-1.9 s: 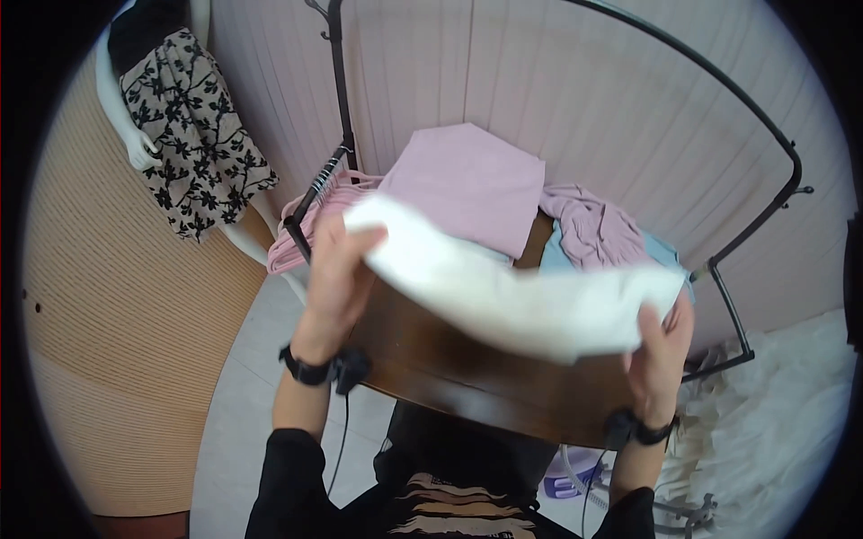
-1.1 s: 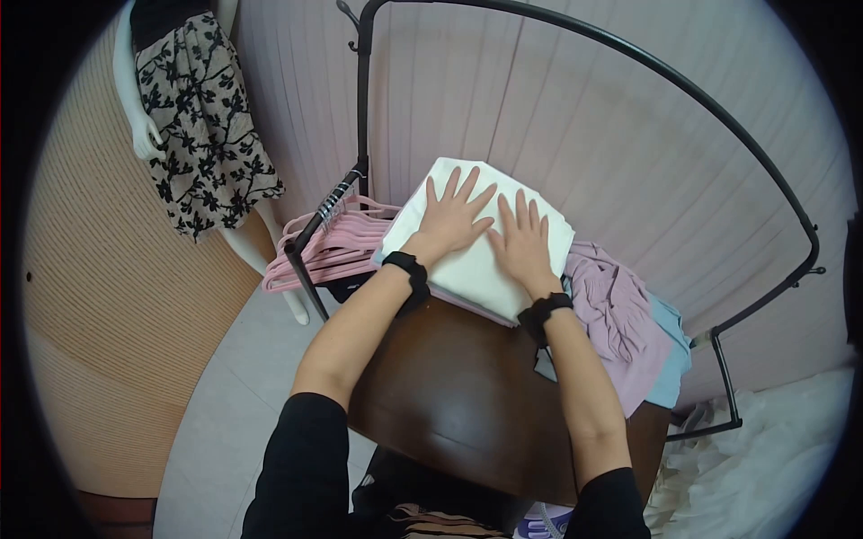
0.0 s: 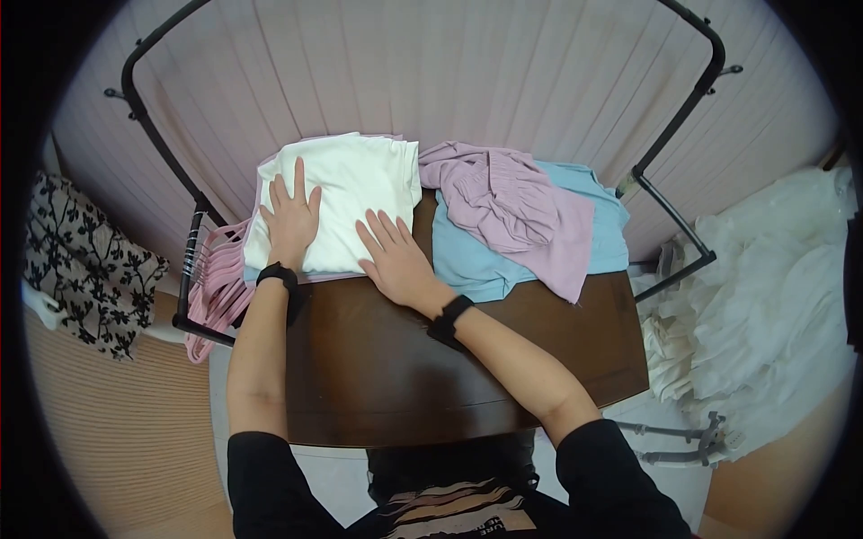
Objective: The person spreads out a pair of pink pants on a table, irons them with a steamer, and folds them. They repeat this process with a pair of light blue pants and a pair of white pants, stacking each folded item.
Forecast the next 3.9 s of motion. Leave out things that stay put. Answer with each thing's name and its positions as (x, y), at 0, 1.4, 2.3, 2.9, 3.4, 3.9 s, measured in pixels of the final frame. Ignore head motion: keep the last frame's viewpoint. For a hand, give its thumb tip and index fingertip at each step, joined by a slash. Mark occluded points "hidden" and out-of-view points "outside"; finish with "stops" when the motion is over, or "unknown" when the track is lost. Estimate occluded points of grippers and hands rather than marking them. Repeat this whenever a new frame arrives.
pink pants: (510, 209) (496, 200) (403, 330) (402, 391) (417, 391) (519, 537)
left hand: (318, 190)/(299, 159) (306, 191)/(291, 160) (309, 492)/(297, 476) (233, 503)/(221, 493) (193, 504)/(195, 499) (225, 493)/(239, 491)
right hand: (363, 262)/(360, 224) (481, 182)/(489, 171) (460, 275)/(439, 248) (424, 390)/(405, 389) (542, 296)/(546, 287) (830, 341)/(842, 335)

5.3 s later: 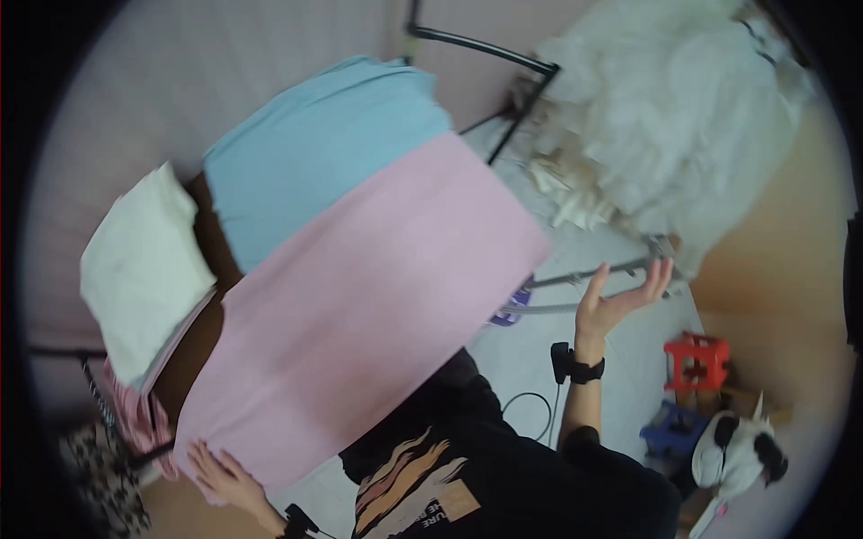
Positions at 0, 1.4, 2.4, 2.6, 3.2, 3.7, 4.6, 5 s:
white handheld steamer head: (678, 274) (191, 479) (198, 480) (209, 474) (521, 201) (199, 494) (353, 279) (226, 489)
left hand: (219, 454)/(198, 443) (236, 468)/(191, 492) (242, 477)/(194, 493) (249, 475)/(196, 491) (247, 476)/(199, 486) (248, 476)/(204, 503) (260, 478)/(205, 496) (249, 494)/(208, 497)
right hand: (606, 265)/(660, 260) (236, 459)/(218, 447) (272, 462)/(233, 447) (260, 447)/(242, 435) (598, 254)/(602, 217) (253, 482)/(228, 468) (469, 331)/(456, 285) (277, 471)/(247, 461)

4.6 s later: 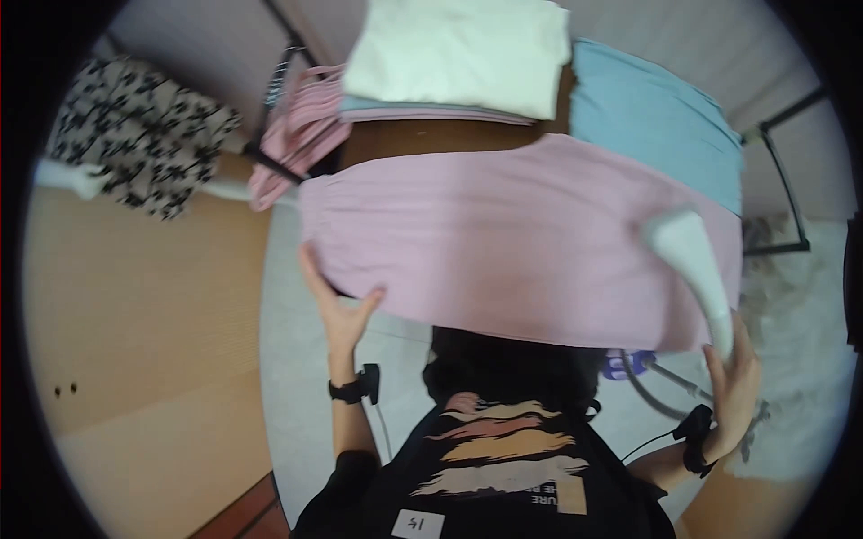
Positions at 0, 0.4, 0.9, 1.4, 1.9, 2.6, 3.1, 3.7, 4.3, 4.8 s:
pink pants: (519, 243) (519, 243) (519, 243) (519, 243) (519, 243) (539, 232) (495, 225) (518, 226) (581, 265) (581, 265)
white handheld steamer head: (681, 243) (367, 263) (729, 401) (772, 491) (766, 445) stops
left hand: (386, 289)/(302, 247) (343, 289)/(299, 251) (320, 240)/(297, 230) (313, 226)/(290, 217) (324, 235)/(303, 223) (330, 230)/(329, 225) (227, 248)/(243, 228) (353, 132)/(423, 38) (560, 266)/(571, 241) (481, 225)/(461, 235)
right hand: (708, 347)/(727, 313) (445, 301)/(431, 265) (691, 471)/(710, 458) (747, 475)/(751, 478) (759, 435)/(769, 449) (698, 276)/(713, 250) (697, 285)/(709, 258) (719, 280)/(744, 252) (735, 308)/(730, 299) (746, 313)/(754, 298)

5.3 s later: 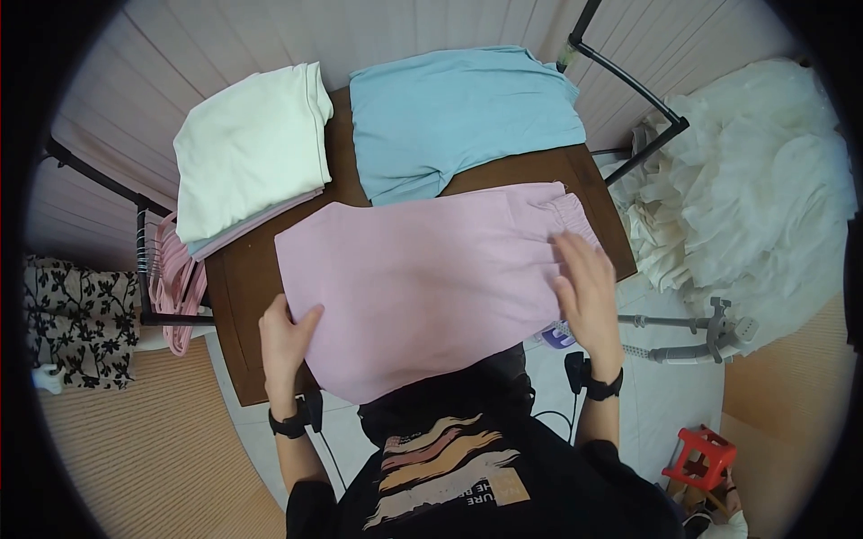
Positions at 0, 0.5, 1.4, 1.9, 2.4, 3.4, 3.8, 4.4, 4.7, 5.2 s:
pink pants: (431, 286) (426, 285) (420, 283) (403, 336) (462, 385) (512, 286) (495, 289) (474, 368) (158, 230) (215, 156)
left hand: (314, 304)/(297, 298) (311, 315)/(308, 317) (289, 261)/(279, 256) (242, 396)/(230, 366) (303, 483)/(318, 477) (388, 238)/(383, 216) (416, 381)/(421, 383) (366, 402)/(366, 399) (99, 278)/(111, 232) (186, 236)/(177, 240)
right hand: (553, 281)/(562, 240) (514, 338)/(506, 296) (400, 385)/(387, 364) (485, 423)/(458, 371) (586, 462)/(576, 461) (632, 257)/(660, 232) (581, 322)/(581, 302) (636, 345)/(628, 277) (388, 59)/(380, 45) (294, 168)/(293, 120)

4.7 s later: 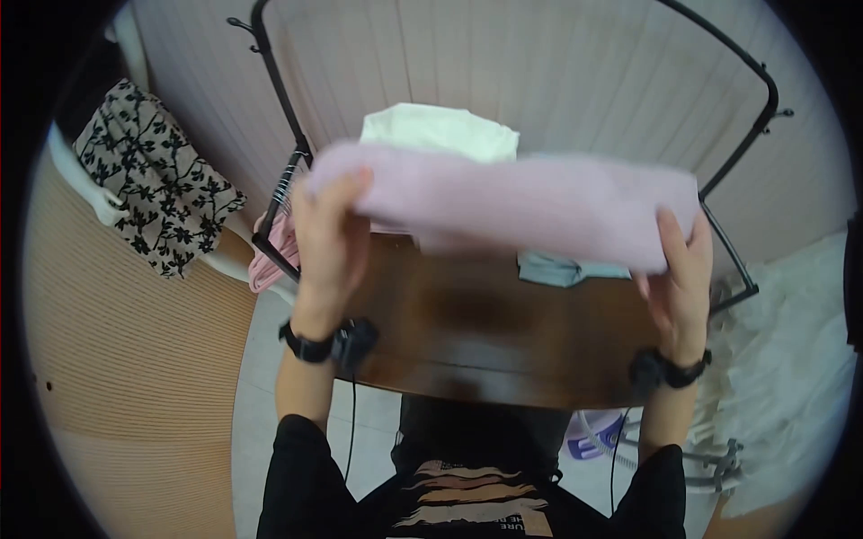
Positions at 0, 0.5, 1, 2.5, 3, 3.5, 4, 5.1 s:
pink pants: (506, 205) (425, 161) stops
light blue pants: (566, 269) (566, 269) (566, 269) (605, 269) (574, 297) (571, 299) (631, 334) (494, 337)
left hand: (346, 177)/(371, 153) (349, 201)/(336, 199) (423, 133)/(412, 111) (516, 355)/(538, 317) (488, 372)/(504, 335) (488, 333)/(497, 302) (570, 392)/(584, 342) (297, 313)/(297, 286)
right hand: (662, 214)/(648, 194) (483, 209)/(497, 172) (431, 145)/(432, 113) (533, 359)/(529, 336) (668, 332)/(691, 326) (665, 331)/(686, 327) (716, 337)/(729, 323) (672, 338)/(670, 313)

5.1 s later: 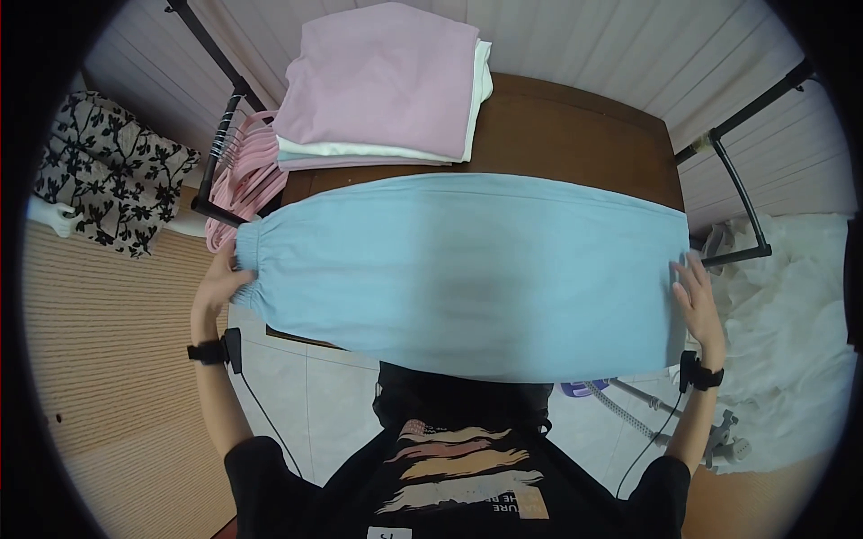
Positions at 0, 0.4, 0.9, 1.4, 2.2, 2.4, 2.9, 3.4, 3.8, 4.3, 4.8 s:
light blue pants: (472, 276) (486, 269) (499, 265) stops
white handheld steamer head: (731, 453) (731, 453) (731, 453) (748, 472) (311, 242) (479, 204) (683, 220) (293, 281) (656, 243) (397, 250) (487, 253)
left hand: (248, 275)/(248, 244) (345, 282)/(336, 240) (342, 270)/(335, 234) (289, 290)/(274, 266) (301, 287)/(237, 276) (296, 285)/(236, 273) (299, 288)/(243, 275) (303, 297)/(239, 278) (301, 295)/(242, 273) (307, 300)/(244, 277) (305, 317)/(244, 283)
right hand: (677, 292)/(676, 262) (651, 278)/(663, 239) (681, 454)/(695, 479) (700, 463)/(697, 464) (379, 272)/(379, 241) (557, 271)/(564, 233) (721, 290)/(733, 265) (364, 288)/(355, 262) (695, 315)/(705, 291) (521, 319)/(523, 269) (565, 323)/(569, 280)

